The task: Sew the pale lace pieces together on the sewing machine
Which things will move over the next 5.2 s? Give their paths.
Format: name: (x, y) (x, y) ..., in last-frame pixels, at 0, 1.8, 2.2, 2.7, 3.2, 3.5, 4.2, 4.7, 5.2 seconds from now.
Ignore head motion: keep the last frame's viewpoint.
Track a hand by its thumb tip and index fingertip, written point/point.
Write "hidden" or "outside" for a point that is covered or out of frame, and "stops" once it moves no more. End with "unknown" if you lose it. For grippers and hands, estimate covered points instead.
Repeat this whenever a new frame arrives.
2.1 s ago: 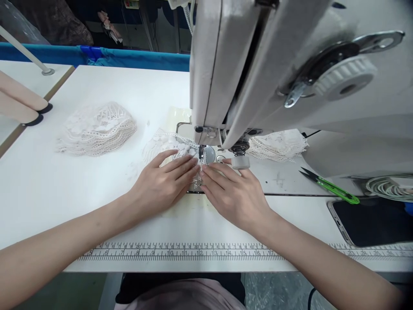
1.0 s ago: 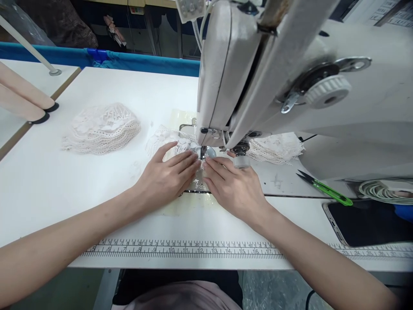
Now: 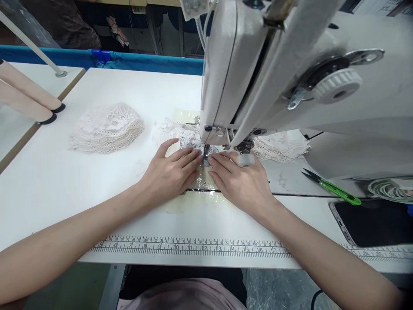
pale lace piece: (186, 139) (124, 213) (100, 120) (121, 122) (113, 126) (108, 125) stops
left hand: (199, 168)/(207, 158) (76, 192)/(82, 196) (84, 100)/(88, 106) (100, 103)/(108, 103) (122, 125)/(121, 99) (179, 164)/(183, 156) (187, 170)/(193, 163) stops
right hand: (213, 169)/(209, 161) (119, 217)/(128, 221) (102, 104)/(107, 110) (133, 107)/(132, 106) (204, 191)/(197, 185) (203, 185)/(202, 164) (218, 172)/(218, 157) (263, 155)/(250, 141) (283, 150)/(272, 137)

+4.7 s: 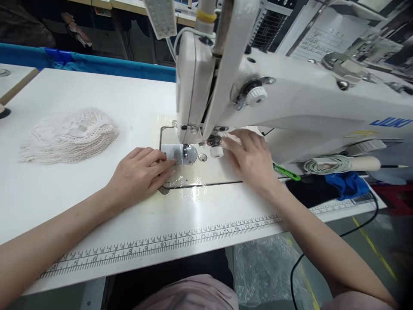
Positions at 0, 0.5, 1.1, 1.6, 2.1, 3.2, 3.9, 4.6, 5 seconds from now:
pale lace piece: hidden (233, 140) (240, 141) (171, 206) (167, 201) (176, 197) (183, 198) (187, 189) (186, 184)
left hand: (170, 170)/(175, 163) (170, 171)/(175, 164) (176, 179)/(185, 162) (176, 179)/(166, 189) (182, 181)/(173, 177) (179, 180)/(182, 174) (178, 178)/(184, 171) (184, 182)/(191, 173) (185, 181)/(188, 167)
right hand: (232, 149)/(222, 139) (247, 145)/(238, 135) (229, 153)/(222, 158) (202, 210)/(206, 218) (180, 182)/(184, 179) (194, 188)/(185, 194) (189, 167)/(185, 170) (201, 165)/(197, 160) (194, 172)/(192, 160)

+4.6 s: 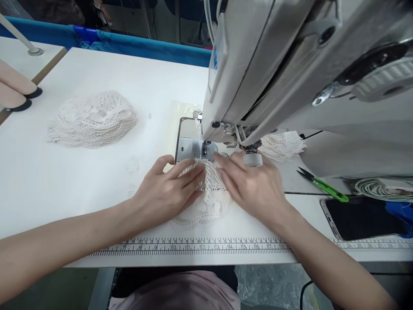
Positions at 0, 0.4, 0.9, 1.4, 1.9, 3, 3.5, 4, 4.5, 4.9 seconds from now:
pale lace piece: (203, 192) (203, 186) (205, 181) (205, 182) (206, 181) (208, 170) (210, 159) (210, 161) (207, 172) (206, 170)
left hand: (201, 185)/(210, 175) (202, 184)/(208, 167) (203, 178)/(206, 165) (203, 177)/(206, 165) (204, 177)/(206, 164) (196, 181)/(193, 177) (199, 163)/(191, 171) (205, 164)/(183, 175) (193, 182)/(209, 176) (195, 181)/(207, 174)
right hand: (223, 168)/(219, 160) (213, 174)/(212, 159) (214, 171)/(214, 158) (216, 171)/(216, 158) (217, 169)/(216, 159) (222, 186)/(216, 185) (230, 159)/(218, 162) (224, 158)/(217, 161) (221, 185)/(212, 186) (219, 183)/(211, 184)

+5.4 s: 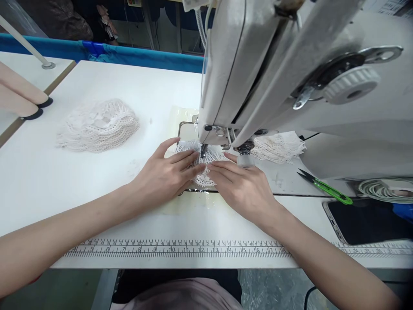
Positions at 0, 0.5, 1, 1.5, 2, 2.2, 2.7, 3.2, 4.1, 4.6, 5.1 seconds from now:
pale lace piece: (203, 164) (206, 160) (203, 165) (201, 163) (199, 150) (197, 150) (195, 145) (192, 139) (191, 137) (189, 134) (198, 178)
left hand: (195, 173)/(206, 166) (198, 167)/(206, 166) (198, 177)/(204, 176) (195, 177)/(207, 171) (196, 168)/(205, 163) (195, 178)/(207, 172) (195, 174)/(205, 169) (195, 168)/(205, 162) (196, 168)/(205, 156) (196, 169)/(197, 150) (191, 166)/(204, 162)
right hand: (221, 172)/(211, 174) (218, 164)/(209, 165) (211, 174)/(205, 176) (213, 175)/(206, 176) (212, 166)/(205, 164) (209, 174)/(204, 169) (209, 174)/(205, 165) (210, 169)/(207, 158) (211, 167)/(208, 161) (217, 166)/(210, 161) (215, 177)/(201, 171)

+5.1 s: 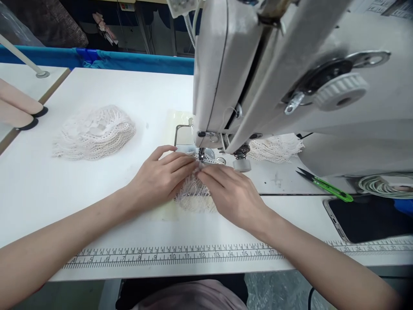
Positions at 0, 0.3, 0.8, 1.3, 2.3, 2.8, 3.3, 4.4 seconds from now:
pale lace piece: (197, 183) (201, 179) (203, 179) (203, 176) (204, 178) (204, 173) (204, 170) (203, 162)
left hand: (189, 171)/(202, 166) (195, 179)/(203, 169) (196, 181)/(204, 169) (199, 183)/(205, 166) (191, 184)/(202, 174) (193, 182)/(203, 171) (193, 177)/(202, 167) (193, 174)/(201, 164)
right hand: (214, 180)/(199, 175) (219, 174)/(207, 165) (218, 173)/(208, 167) (218, 172)/(208, 164) (220, 182)/(204, 182) (220, 178)/(203, 178) (218, 174)/(204, 173) (213, 172)/(207, 173)

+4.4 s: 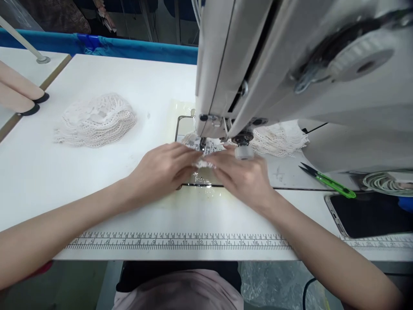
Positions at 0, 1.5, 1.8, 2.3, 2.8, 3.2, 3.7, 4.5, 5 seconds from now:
pale lace piece: (204, 152) (202, 155) (202, 150) (200, 146) (197, 141) (192, 135) (191, 129) (174, 214) (191, 191)
left hand: (194, 163)/(202, 154) (194, 172)/(206, 165) (193, 167)/(205, 161) (194, 173)/(202, 164) (193, 170)/(201, 157) (195, 167)/(201, 154) (194, 159)/(203, 147) (188, 175)/(186, 184) (192, 174)/(194, 170)
right hand: (214, 161)/(208, 163) (213, 172)/(206, 172) (213, 168)/(205, 165) (214, 169)/(206, 166) (218, 163)/(206, 160) (221, 160)/(207, 155) (222, 157)/(210, 155) (208, 184)/(192, 155) (204, 176)/(197, 157)

